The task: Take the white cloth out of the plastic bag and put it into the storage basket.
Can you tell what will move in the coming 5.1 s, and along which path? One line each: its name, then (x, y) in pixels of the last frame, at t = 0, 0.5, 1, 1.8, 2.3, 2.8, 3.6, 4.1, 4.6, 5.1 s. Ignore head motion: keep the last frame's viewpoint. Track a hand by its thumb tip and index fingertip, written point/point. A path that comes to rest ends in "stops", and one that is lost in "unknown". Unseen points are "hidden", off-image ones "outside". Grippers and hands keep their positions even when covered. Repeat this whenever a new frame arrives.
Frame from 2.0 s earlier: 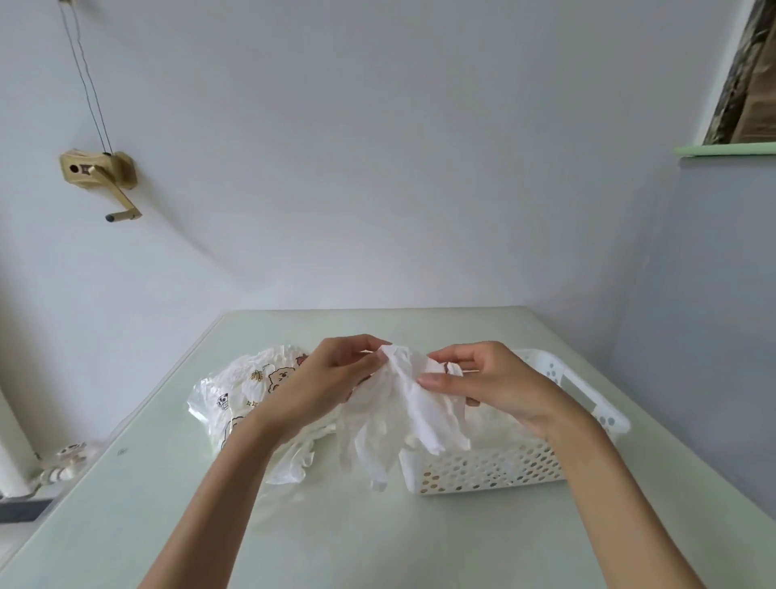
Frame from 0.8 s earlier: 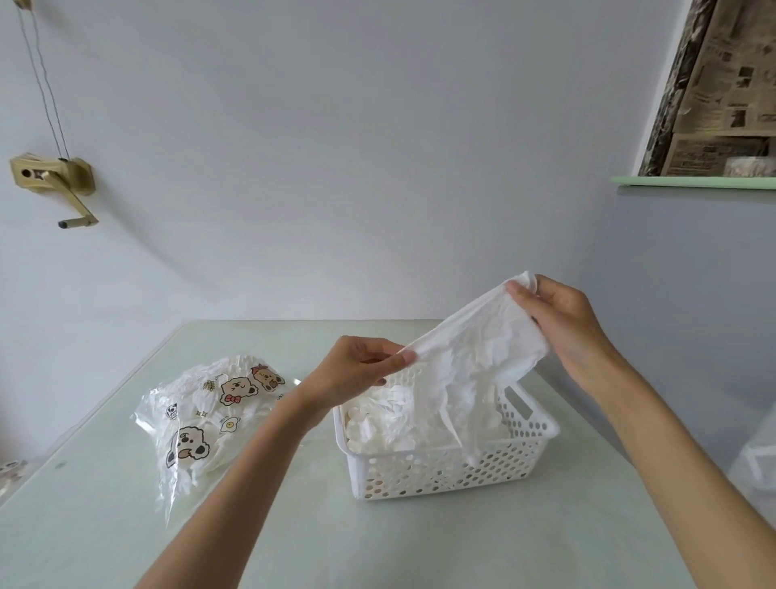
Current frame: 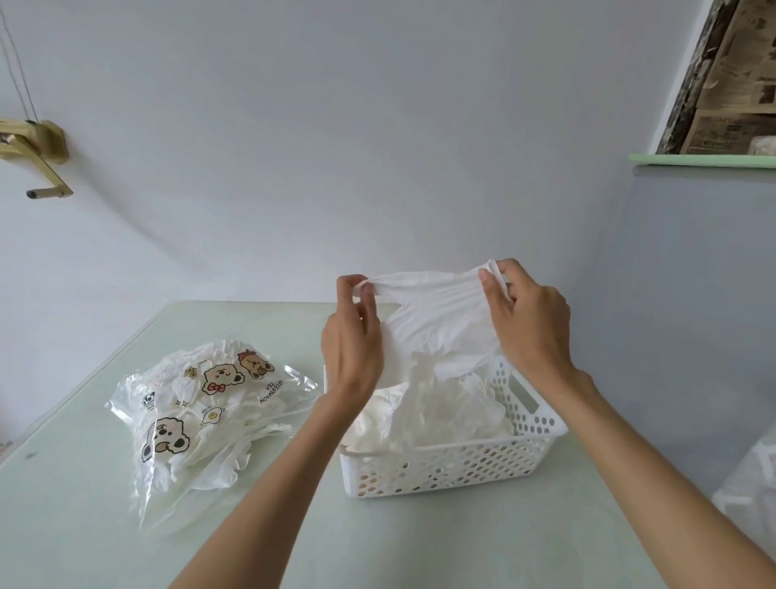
thin white glove-like cloth: (430, 322) (421, 389) (435, 406) (451, 405) (431, 418) (411, 410) (433, 410) stops
thin white glove-like cloth: hidden hidden hidden hidden hidden hidden (186, 481) (186, 481) (197, 475) (200, 448)
left hand: (365, 284)/(366, 284) (364, 326)/(364, 326) (403, 360)/(400, 341) (434, 401)/(424, 354) (411, 453)/(408, 394) (398, 434)/(388, 405) (236, 463)/(222, 433) (202, 469)/(206, 446) (184, 469)/(215, 447) (218, 516)/(213, 452)
right hand: (489, 268)/(493, 276) (462, 345)/(463, 354) (478, 372)/(477, 350) (487, 338)/(488, 326) (465, 451)/(440, 397) (425, 425)/(400, 380) (265, 422)/(247, 425) (240, 442)/(231, 420) (241, 470)/(211, 474) (246, 409)/(246, 412)

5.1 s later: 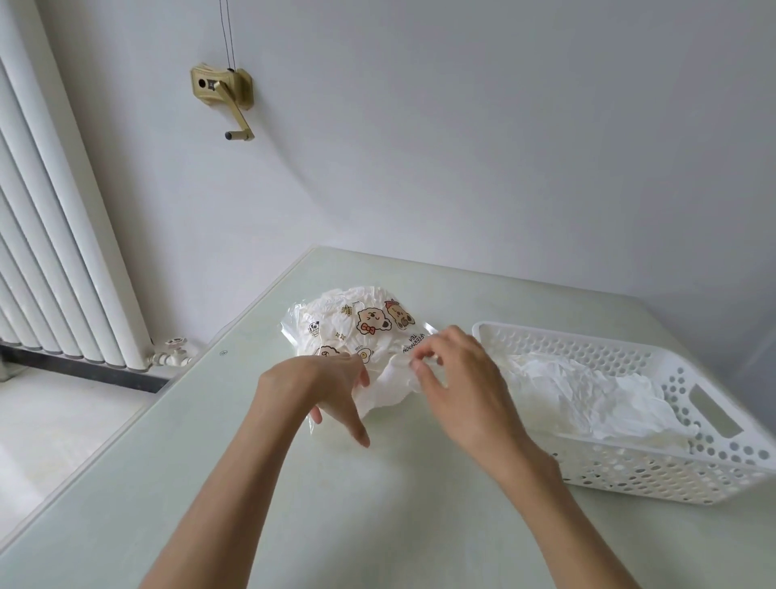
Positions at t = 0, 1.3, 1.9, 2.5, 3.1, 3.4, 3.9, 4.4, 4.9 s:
thin white glove-like cloth: (390, 380) (560, 326) (692, 341) (702, 345) (630, 267) (599, 338) (602, 396) (591, 395) (581, 384)
left hand: (372, 444)/(363, 386) (484, 316)/(494, 339) (649, 264)/(662, 293) (637, 287)/(641, 311) (529, 242)/(539, 271) (550, 285)/(548, 308) (589, 342)/(571, 330) (539, 371)/(528, 371) (521, 361)/(530, 357)
right hand: (413, 355)/(410, 357) (622, 282)/(610, 287) (705, 295)/(677, 314) (748, 262)/(757, 311) (714, 191)/(706, 255) (661, 305)/(649, 334) (659, 352)/(684, 383) (639, 373)/(641, 375) (658, 363)/(657, 364)

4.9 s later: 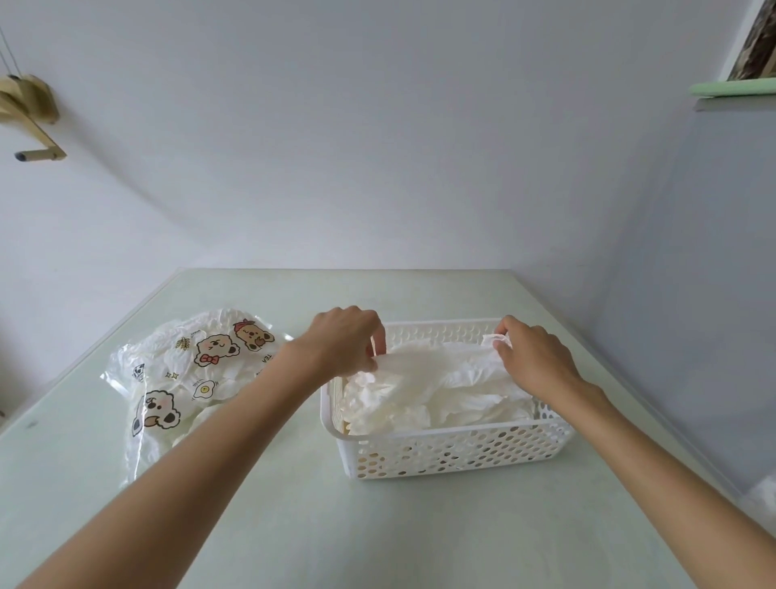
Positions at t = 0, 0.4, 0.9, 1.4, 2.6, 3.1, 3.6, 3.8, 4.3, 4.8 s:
thin white glove-like cloth: (434, 370) (437, 384) (433, 388) (422, 390) stops
thin white glove-like cloth: (209, 433) (209, 433) (209, 433) (209, 433) (209, 433) (209, 433) (209, 433) (206, 436) (226, 399) (320, 355)
left hand: (375, 359)/(385, 353) (410, 381)/(397, 374) (412, 415)/(416, 417) (443, 398)/(444, 339) (268, 361)/(277, 326) (241, 431)/(226, 420) (206, 395)/(221, 403) (214, 395)/(222, 406) (220, 401)/(229, 401) (261, 334)/(280, 332)
right hand: (500, 334)/(503, 335) (465, 359)/(463, 333) (442, 408)/(436, 400) (465, 389)/(442, 365) (375, 355)/(370, 355) (271, 406)/(247, 416) (223, 430)/(227, 411) (240, 421)/(238, 424) (275, 342)/(273, 351) (346, 294)/(329, 303)

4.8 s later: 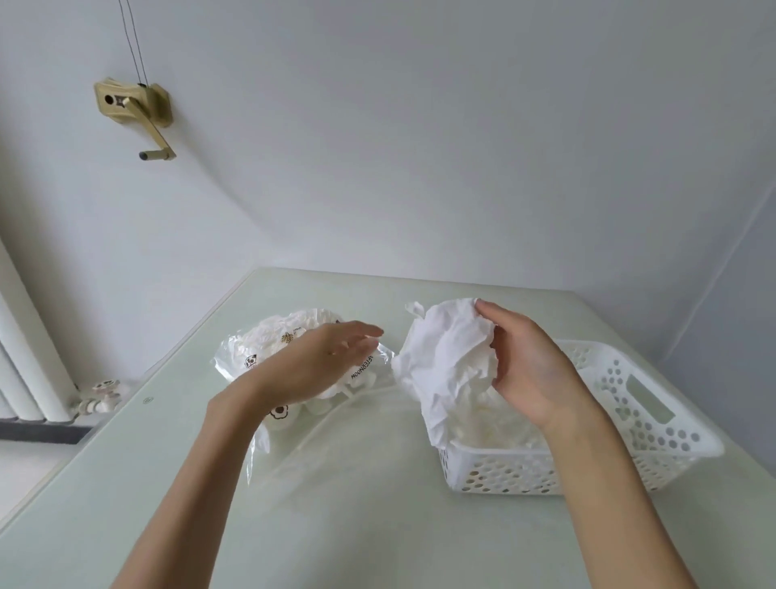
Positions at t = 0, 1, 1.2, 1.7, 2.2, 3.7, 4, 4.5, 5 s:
thin white glove-like cloth: (446, 362) (428, 317) (465, 334) (520, 378) (594, 371) (542, 396) (543, 389) (536, 396) (526, 399)
left hand: (382, 336)/(390, 336) (406, 317)/(435, 312) (393, 301)/(423, 337) (509, 362)/(507, 339) (566, 321)/(543, 362) (517, 355)/(487, 364) (527, 360)/(514, 341) (522, 425)/(485, 405) (499, 443)/(487, 431)
right hand: (467, 305)/(451, 312) (435, 343)/(433, 331) (485, 300)/(478, 305) (536, 307)/(538, 319) (638, 319)/(605, 319) (601, 362)/(598, 369) (611, 366)/(606, 352) (566, 382)/(558, 360) (573, 405)/(538, 373)

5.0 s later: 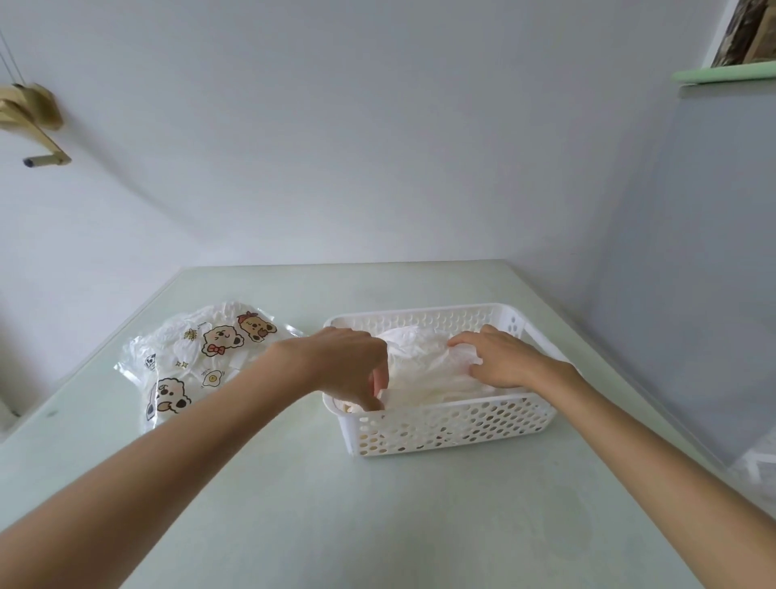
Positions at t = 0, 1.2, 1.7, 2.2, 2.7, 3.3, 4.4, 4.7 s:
clear plastic bag with bear prints: (204, 364) (204, 364) (204, 364) (204, 364) (206, 345) (217, 355) (225, 367) (255, 379)
thin white glove-like cloth: (424, 364) (445, 367) (421, 366) stops
left hand: (388, 407)/(382, 398) (423, 394)/(408, 315) (358, 351)/(361, 312) (251, 400)/(232, 352) (162, 340)/(169, 347) (207, 387)/(198, 356) (222, 358)/(223, 355) (224, 363)/(245, 339)
right hand: (473, 364)/(444, 339) (505, 366)/(471, 342) (438, 325)/(422, 317) (271, 374)/(252, 384) (218, 360)/(211, 357) (245, 485)/(236, 474) (228, 375)/(227, 357) (251, 413)/(243, 420)

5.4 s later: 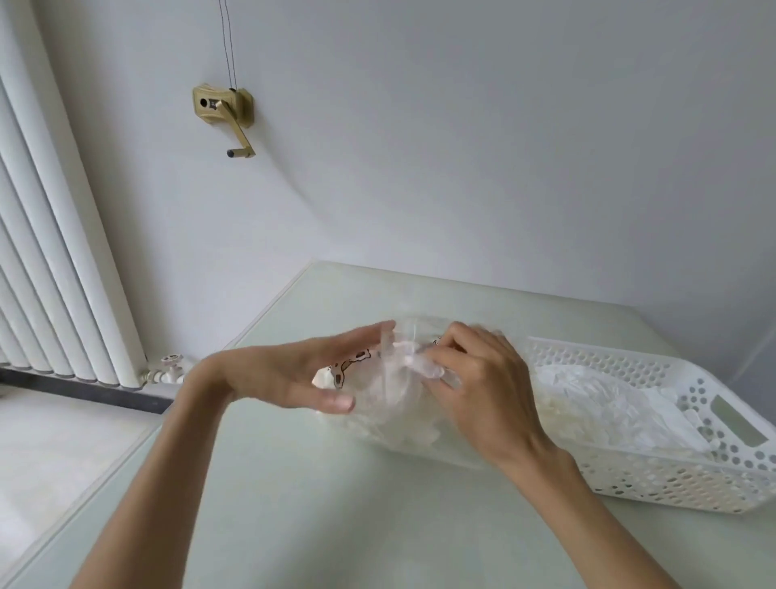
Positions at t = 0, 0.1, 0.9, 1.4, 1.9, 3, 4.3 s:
clear plastic bag with bear prints: (394, 389) (391, 384) (394, 388) (384, 385) (386, 388) (379, 377) (385, 382)
thin white glove-like cloth: (406, 370) (401, 361) (429, 401) (444, 415) (439, 422) (451, 419) (430, 422)
left hand: (378, 401)/(402, 333) (358, 452)/(391, 349) (329, 421)/(363, 338) (424, 439)/(424, 351) (427, 424)/(441, 375) (445, 411)/(444, 364) (433, 385)/(438, 372)
right hand: (425, 365)/(429, 365) (420, 360)/(427, 364) (439, 408)/(452, 404) (462, 424)/(498, 450) (439, 438)/(451, 417) (486, 402)/(491, 417) (443, 416)/(440, 417)

